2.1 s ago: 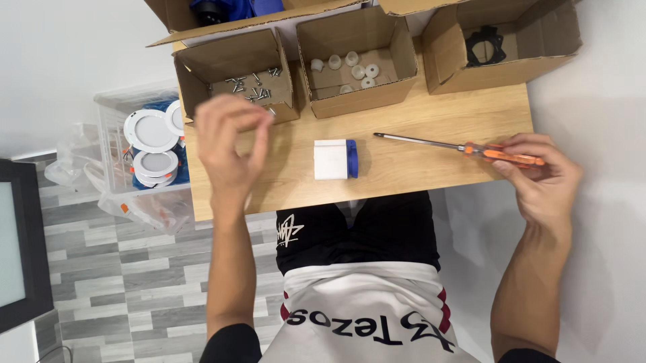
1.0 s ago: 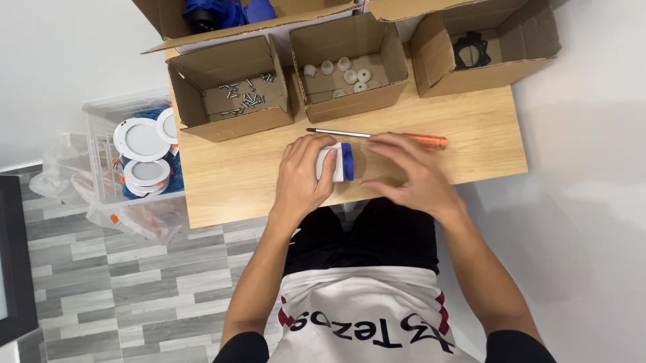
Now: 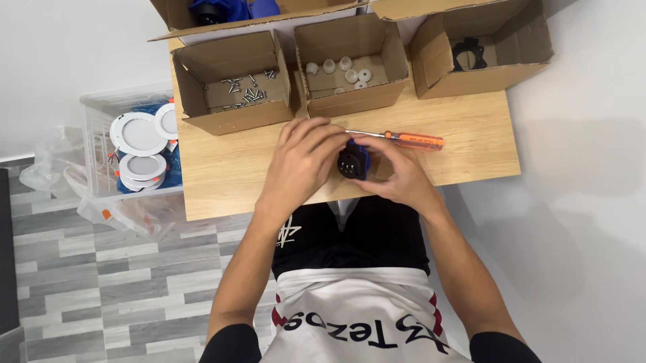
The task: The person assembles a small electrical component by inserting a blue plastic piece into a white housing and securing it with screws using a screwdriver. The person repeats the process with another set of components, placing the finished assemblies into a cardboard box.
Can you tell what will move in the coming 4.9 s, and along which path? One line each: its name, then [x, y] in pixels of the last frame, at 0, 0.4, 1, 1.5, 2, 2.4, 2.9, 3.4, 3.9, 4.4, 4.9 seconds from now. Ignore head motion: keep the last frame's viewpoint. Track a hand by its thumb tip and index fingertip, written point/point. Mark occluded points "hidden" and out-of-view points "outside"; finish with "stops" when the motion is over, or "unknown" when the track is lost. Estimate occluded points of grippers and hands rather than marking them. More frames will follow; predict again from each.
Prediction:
orange-handled screwdriver: [378, 135] [378, 135] [378, 135] [378, 135] [378, 135] [378, 135] [378, 135] [381, 142] [391, 199] [373, 208] [380, 204]
blue socket with flip lid: [352, 161] [362, 162] [364, 162] [372, 163] [375, 157] [366, 169] [305, 196] [290, 191] [298, 154] [316, 147] [325, 149]
black rubber gasket: hidden hidden [413, 110] [513, 43] [513, 43] hidden hidden hidden hidden hidden hidden
left hand: [344, 145]/[350, 138] [351, 151]/[354, 152] [383, 114]/[383, 112] [498, 51]/[472, 56] [410, 131]/[405, 122] [351, 215]/[314, 176] [320, 213]/[294, 179] [283, 206]/[287, 168] [286, 161]/[297, 133] [297, 134]/[317, 133] [313, 140]/[328, 136]
right hand: [350, 182]/[355, 139] [350, 185]/[362, 140] [353, 184]/[366, 141] [358, 183]/[368, 142] [359, 181]/[369, 139] [351, 199]/[364, 145] [343, 208]/[350, 163] [389, 154]/[388, 139] [399, 239]/[393, 206] [386, 237]/[378, 208] [392, 234]/[386, 208]

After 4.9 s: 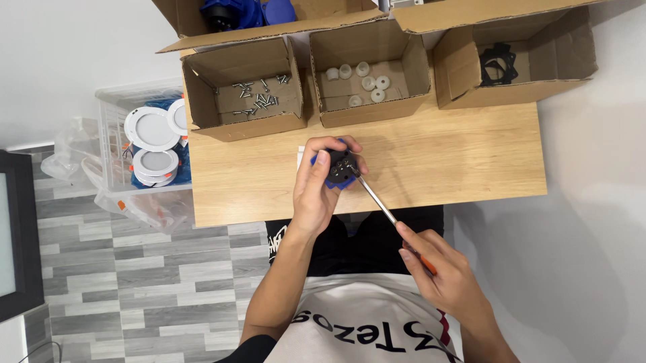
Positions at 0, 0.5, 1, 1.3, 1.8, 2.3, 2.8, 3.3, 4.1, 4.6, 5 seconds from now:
orange-handled screwdriver: [394, 221] [391, 225] [390, 229] [388, 234] [384, 238] [388, 243] [392, 250] [396, 248] [395, 253] [388, 260] [386, 269]
blue socket with flip lid: [338, 168] [342, 170] [336, 176] [336, 177] [338, 180] [341, 183] [344, 189] [347, 191] [348, 193] [350, 194] [347, 208]
left hand: [326, 156]/[341, 151] [335, 157]/[346, 155] [326, 162]/[337, 161] [327, 164]/[340, 163] [330, 169]/[341, 168] [334, 173]/[344, 171] [336, 179]/[347, 177] [339, 180]/[351, 177] [340, 182]/[352, 178] [336, 183]/[350, 180] [333, 197]/[349, 195]
right hand: [404, 253]/[400, 226] [401, 260]/[398, 227] [400, 260]/[397, 232] [398, 262]/[396, 236] [395, 270]/[391, 239] [400, 274]/[393, 243] [404, 280]/[396, 247] [407, 281]/[403, 249] [403, 279]/[399, 254] [408, 293]/[396, 259] [404, 301]/[393, 269]

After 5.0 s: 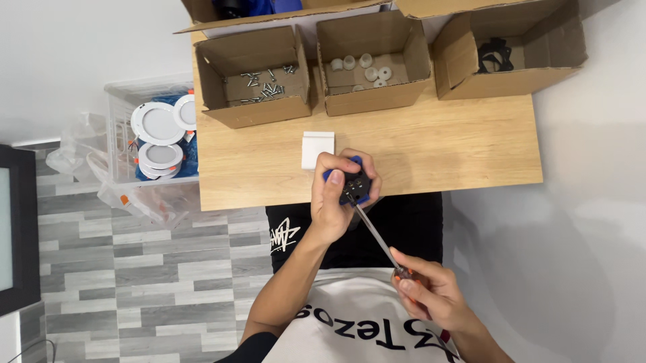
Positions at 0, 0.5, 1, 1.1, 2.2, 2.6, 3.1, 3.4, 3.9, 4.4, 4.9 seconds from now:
orange-handled screwdriver: [388, 252] [385, 278] [445, 240] [453, 242] [407, 140] [394, 137] [403, 130] [424, 117] stops
blue socket with flip lid: [351, 183] [330, 197] [347, 201] [347, 200] [363, 154] [368, 153] [375, 160] stops
left hand: [339, 172]/[353, 171] [301, 185]/[325, 180] [324, 202]/[342, 181] [328, 211]/[343, 184] [343, 142]/[373, 125] [352, 147]/[374, 131] [355, 145]/[381, 137] [366, 144]/[397, 142] [362, 143]/[395, 145] [359, 141]/[392, 141] [358, 141]/[391, 139]
right hand: [405, 283]/[395, 250] [395, 304]/[383, 270] [434, 266]/[438, 251] [434, 267]/[440, 257] [376, 177]/[392, 135] [368, 168]/[378, 127] [381, 176]/[389, 143] [407, 139]/[402, 140] [406, 135]/[400, 138] [397, 155]/[397, 137] [397, 155]/[396, 136]

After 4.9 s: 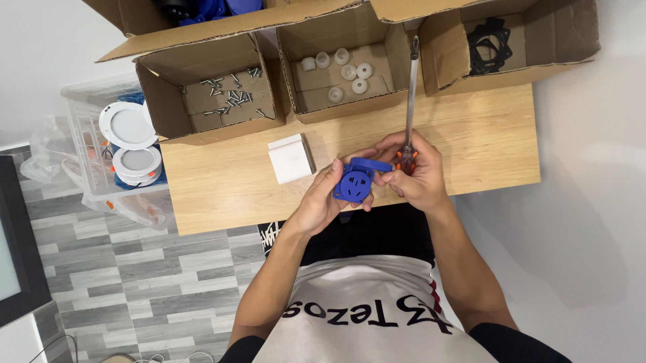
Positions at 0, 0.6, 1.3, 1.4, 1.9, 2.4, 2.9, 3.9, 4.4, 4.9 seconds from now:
orange-handled screwdriver: [409, 133] [406, 133] [405, 133] [405, 134] [399, 140] [403, 135] [400, 138] [411, 149] [405, 145] [404, 140]
blue socket with flip lid: [357, 182] [357, 181] [356, 179] [356, 179] [352, 181] [352, 182] [352, 178] [333, 186] outside hidden
left hand: [338, 161]/[375, 152] [338, 161]/[372, 148] [336, 160]/[369, 146] [337, 161]/[369, 147] [329, 163]/[361, 143] [371, 210]/[358, 161] [371, 197]/[358, 149] [359, 209]/[326, 162] [183, 2]/outside [213, 110]/[189, 82]
right hand: [381, 176]/[381, 148] [378, 177]/[380, 142] [373, 183]/[379, 144] [372, 187]/[378, 145] [361, 206]/[373, 149] [386, 170]/[379, 148] [373, 177]/[378, 150] [398, 175]/[382, 153] [388, 169]/[377, 152] [408, 150]/[378, 142]

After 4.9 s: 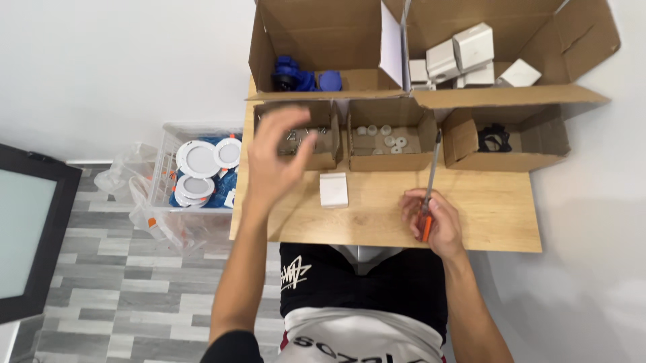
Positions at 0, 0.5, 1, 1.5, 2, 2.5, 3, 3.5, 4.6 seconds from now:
orange-handled screwdriver: [429, 192] [416, 206] [418, 208] [421, 204] stops
white plastic housing: [333, 189] [335, 189] [345, 200] [367, 219] [368, 221] [373, 217] [373, 215] [373, 218] [377, 228]
left hand: [314, 136]/[309, 116] [347, 210]/[331, 172] [352, 218]/[344, 183] [370, 234]/[369, 207] [364, 225]/[368, 196] [374, 239]/[367, 196] [372, 239]/[365, 191] [373, 243]/[362, 195] [393, 242]/[383, 205]
right hand: [432, 200]/[407, 193] [423, 222]/[418, 206] [417, 218]/[415, 206] [372, 238]/[373, 187] [376, 244]/[383, 187] [377, 244]/[387, 192] [375, 241]/[392, 190] [397, 220]/[393, 191] [393, 210]/[388, 214]

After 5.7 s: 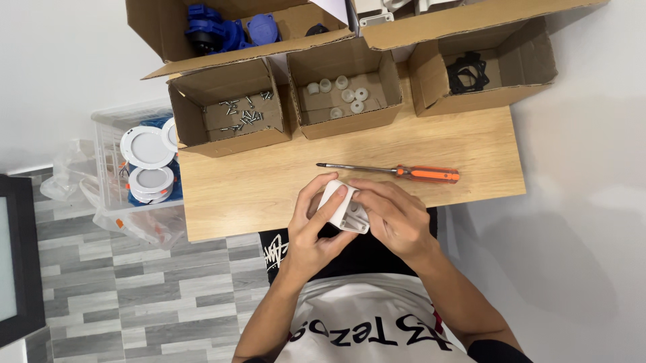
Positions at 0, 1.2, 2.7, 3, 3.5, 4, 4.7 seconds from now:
white plastic housing: [344, 207] [345, 209] outside outside outside hidden hidden
left hand: [363, 220]/[345, 185] [359, 230]/[330, 185] [331, 195]/[322, 175] [331, 194]/[324, 177] [339, 203]/[334, 185] [205, 225]/[187, 215] [221, 182]/[203, 173]
right hand: [357, 190]/[350, 196] [383, 205]/[353, 180] outside outside [359, 152]/[362, 151] [305, 206]/[301, 201] [305, 202]/[306, 201]

